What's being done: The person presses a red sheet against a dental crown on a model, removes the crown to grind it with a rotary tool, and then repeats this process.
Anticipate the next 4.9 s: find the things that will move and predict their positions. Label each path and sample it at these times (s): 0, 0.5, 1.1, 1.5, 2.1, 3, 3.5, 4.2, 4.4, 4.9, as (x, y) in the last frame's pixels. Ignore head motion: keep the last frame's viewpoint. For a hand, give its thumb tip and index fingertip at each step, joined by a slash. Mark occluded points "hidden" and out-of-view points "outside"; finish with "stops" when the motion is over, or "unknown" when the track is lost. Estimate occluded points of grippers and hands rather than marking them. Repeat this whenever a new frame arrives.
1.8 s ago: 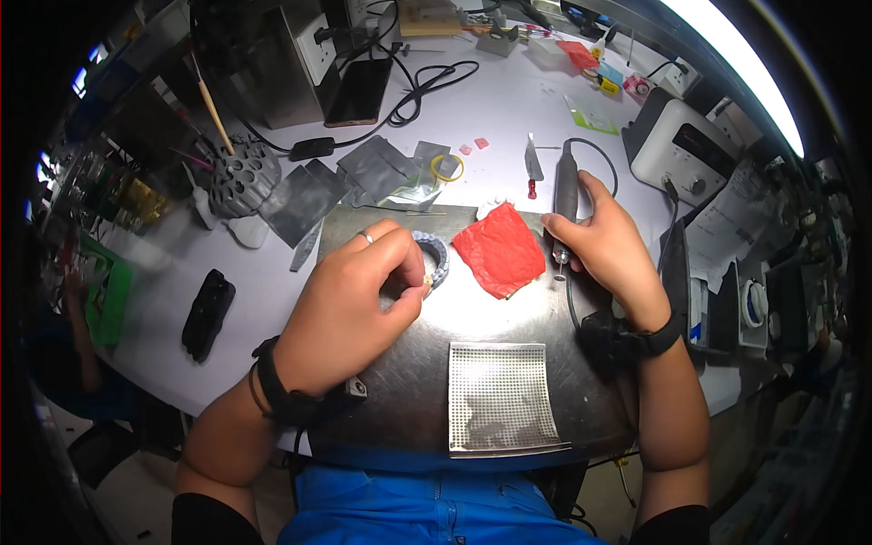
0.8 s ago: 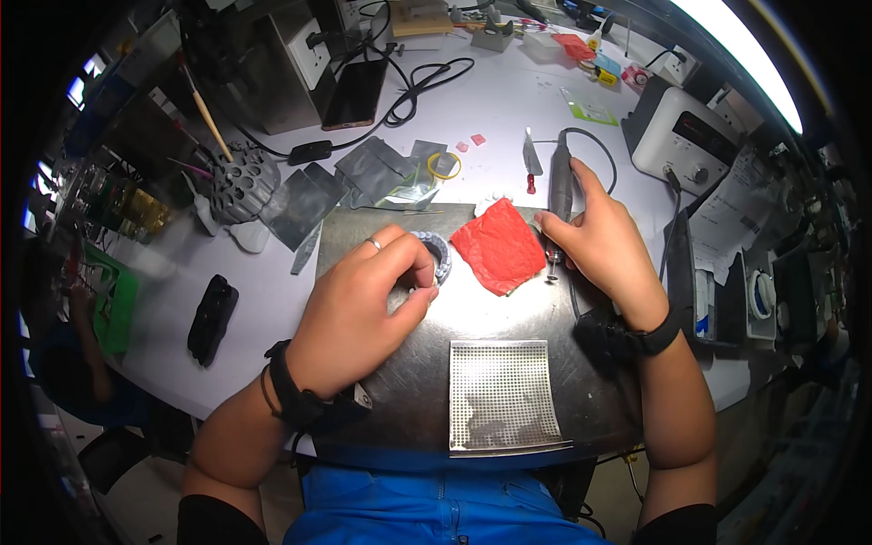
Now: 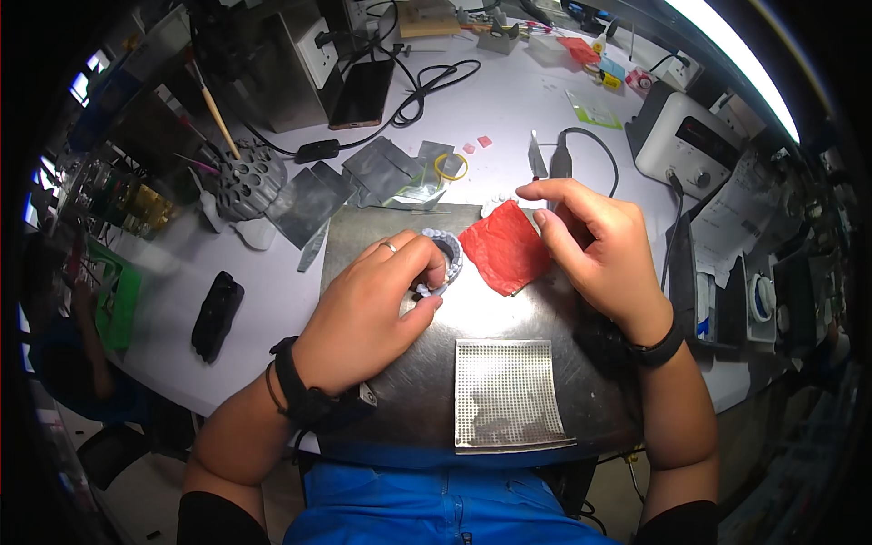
blue-gray dental model with implant sockets: (446, 256) (483, 314) (483, 302) (480, 296) (483, 309) (483, 322) (492, 303) (523, 323) (511, 318) (497, 337)
ivory dental crown: hidden (459, 296) (474, 279) (473, 273) (477, 291) (473, 303) (464, 300) (477, 343) (464, 332) (472, 333)
left hand: (431, 302)/(428, 278) (453, 323)/(448, 274) (462, 335)/(462, 264) (466, 331)/(461, 258) (471, 340)/(464, 274) (460, 358)/(457, 285) (468, 366)/(439, 289) (471, 356)/(476, 316) (475, 378)/(471, 303) (471, 403)/(464, 315)
right hand: (547, 219)/(533, 192) (494, 334)/(481, 280) (499, 322)/(490, 264) (496, 318)/(488, 258) (496, 335)/(493, 278) (498, 339)/(492, 281) (480, 356)/(474, 228) (508, 334)/(490, 251) (487, 360)/(484, 251) (483, 389)/(479, 278)

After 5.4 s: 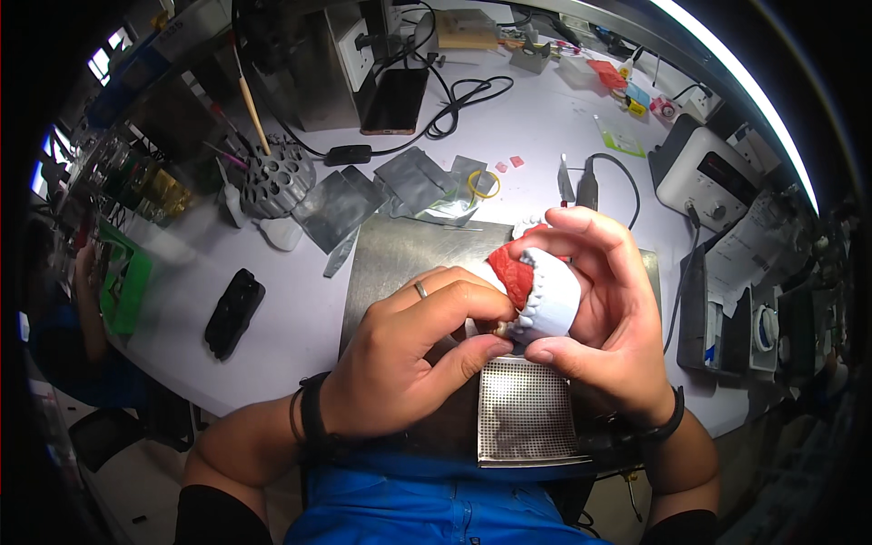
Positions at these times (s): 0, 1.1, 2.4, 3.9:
blue-gray dental model with implant sockets: (548, 300) (542, 272) (478, 303) (466, 308)
ivory dental crown: (503, 328) (489, 312) (453, 301) (469, 304)
left hand: (504, 353)/(502, 318) (488, 322)/(500, 300) (456, 313)/(451, 292) (466, 310)/(461, 297)
right hand: (525, 352)/(558, 209) (516, 305)/(512, 267) (504, 280)/(528, 275) (491, 310)/(509, 280)

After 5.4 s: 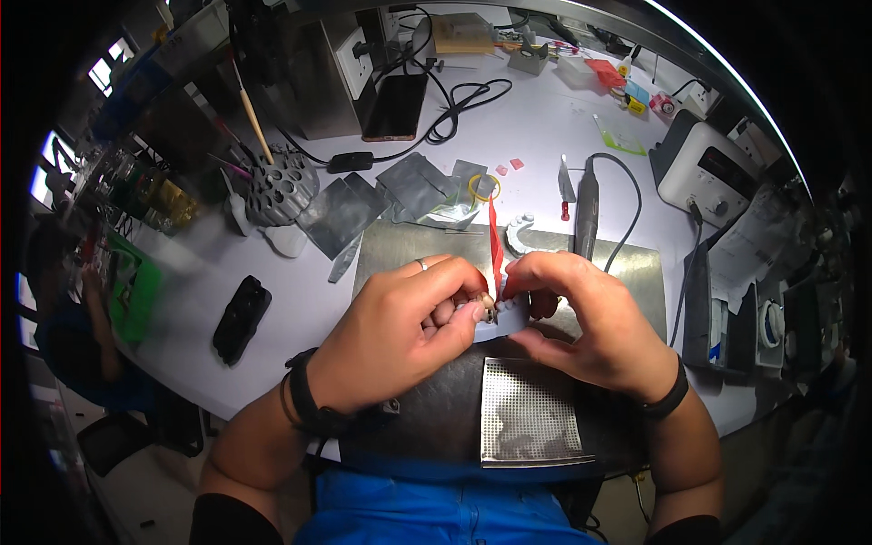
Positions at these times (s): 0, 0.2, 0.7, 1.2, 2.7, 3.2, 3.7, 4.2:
blue-gray dental model with implant sockets: (503, 317) (502, 326) (498, 338) (499, 328) hidden hidden hidden hidden
ivory dental crown: (485, 302) (483, 314) (478, 331) (481, 319) (481, 319) (487, 319) hidden hidden
red articulating paper sheet: (496, 252) (475, 264) (479, 276) (479, 270) (508, 337) (498, 344) (493, 349) (501, 354)
left hand: (472, 316)/(475, 297) (472, 322)/(476, 300) (472, 337)/(484, 316) (470, 324)/(477, 319) (466, 324)/(479, 311) (463, 327)/(480, 314) (465, 327)/(475, 319) (459, 327)/(472, 318)
right hand: (519, 337)/(511, 271) (522, 341)/(504, 278) (520, 352)/(485, 274) (524, 328)/(510, 221) (540, 328)/(529, 321) (538, 332)/(521, 325) (533, 330)/(510, 324) (526, 332)/(499, 328)

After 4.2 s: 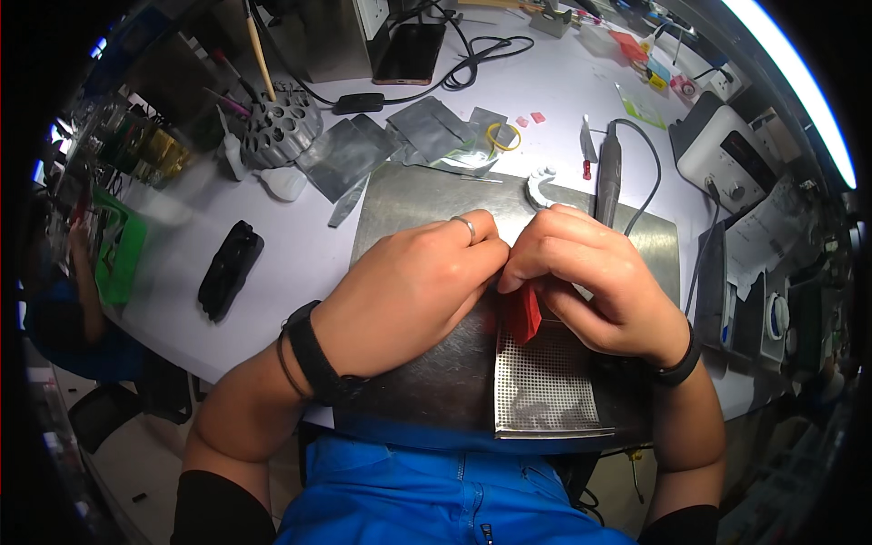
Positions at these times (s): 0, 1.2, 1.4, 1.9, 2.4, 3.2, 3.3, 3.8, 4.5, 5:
ivory dental crown: hidden hidden hidden (513, 271) (520, 277) (526, 285) (526, 285) (523, 285) (518, 285) (511, 285)
red articulating paper sheet: (522, 311) (536, 295) (534, 293) (562, 281) (548, 272) (549, 275) (546, 271) (544, 270) (540, 264) (538, 263)
left hand: (474, 279)/(489, 270) (482, 263)/(490, 253) (485, 267)/(492, 257) (498, 280)/(499, 267) (508, 286)/(507, 269) (510, 294)/(516, 280) (508, 295)/(514, 280) (511, 299)/(515, 278) (511, 299)/(516, 279) (498, 303)/(523, 261)
right hand: (549, 289)/(523, 281) (551, 250)/(529, 263) (553, 253)/(531, 261) (565, 250)/(540, 250) (552, 242)/(533, 249) (553, 244)/(533, 244) (553, 242)/(525, 234) (554, 244)/(518, 218) (548, 248)/(528, 233) (569, 236)/(553, 196)

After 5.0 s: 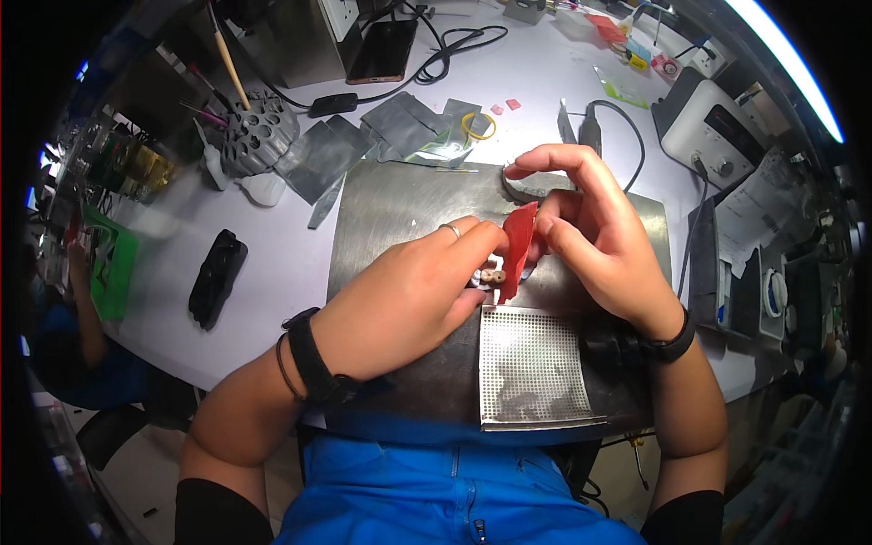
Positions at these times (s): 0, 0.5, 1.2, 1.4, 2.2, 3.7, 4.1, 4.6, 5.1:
blue-gray dental model with implant sockets: (499, 274) (515, 260) (509, 287) (508, 287) (508, 285) (524, 269) (508, 269) (503, 267) (496, 265)
ivory dental crown: (492, 275) (506, 250) (515, 263) (517, 263) (515, 264) (455, 225) (476, 234) (494, 258) (504, 257)
red articulating paper sheet: (516, 251) (514, 206) (531, 212) (538, 211) (535, 214) (494, 230) (444, 280) (422, 268) (424, 281)
left hand: (480, 294)/(502, 250) (487, 282)/(493, 233) (498, 315)/(521, 244) (498, 316)/(522, 245) (500, 314)/(517, 244) (452, 249)/(470, 224) (461, 238)/(492, 215) (465, 260)/(487, 180) (408, 262)/(397, 243)
right hand: (548, 222)/(527, 182) (534, 282)/(536, 222) (532, 302)/(545, 247) (530, 299)/(547, 248) (529, 297)/(545, 251) (509, 312)/(500, 216) (506, 303)/(498, 216) (512, 266)/(507, 238) (523, 260)/(508, 244)

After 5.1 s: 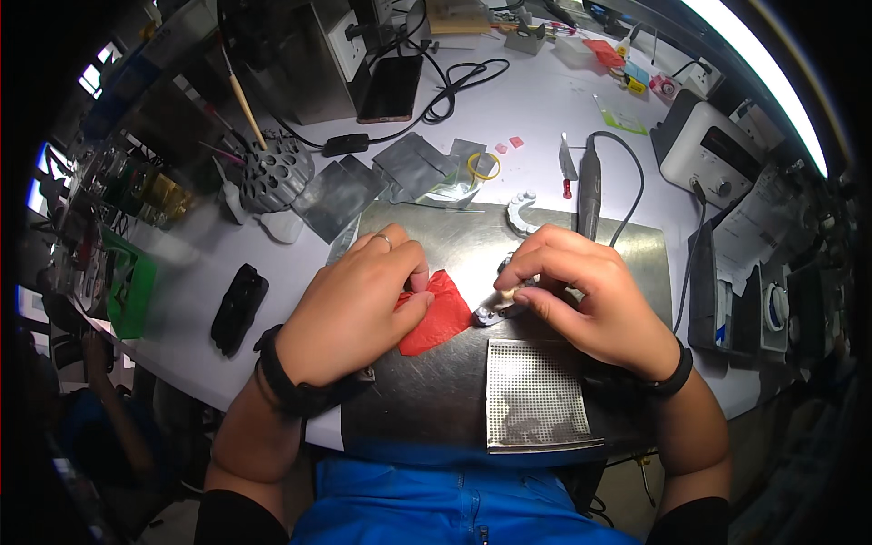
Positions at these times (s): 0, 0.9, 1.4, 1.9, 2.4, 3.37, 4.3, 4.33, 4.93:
blue-gray dental model with implant sockets: (499, 308) (499, 308) (483, 302) (485, 303) (487, 304) hidden (487, 322) (487, 321) (493, 315)
ivory dental crown: (508, 293) (511, 278) (480, 288) (477, 284) (478, 288) (480, 298) hidden hidden hidden
red articulating paper sheet: (435, 315) (463, 260) (471, 270) (473, 243) (478, 245) (471, 290) (474, 292) (474, 292) (469, 299)
left hand: (420, 297)/(409, 280) (448, 298)/(456, 269) (461, 309)/(476, 274) (462, 307)/(480, 273) (462, 310)/(482, 275) stops
right hand: (525, 295)/(511, 282) (517, 290)/(517, 267) (497, 304)/(508, 282) (494, 298)/(503, 278) (499, 297)/(508, 284) (503, 315)/(502, 297) (507, 308)/(498, 296) (507, 309)/(498, 297) (508, 321)/(496, 303)

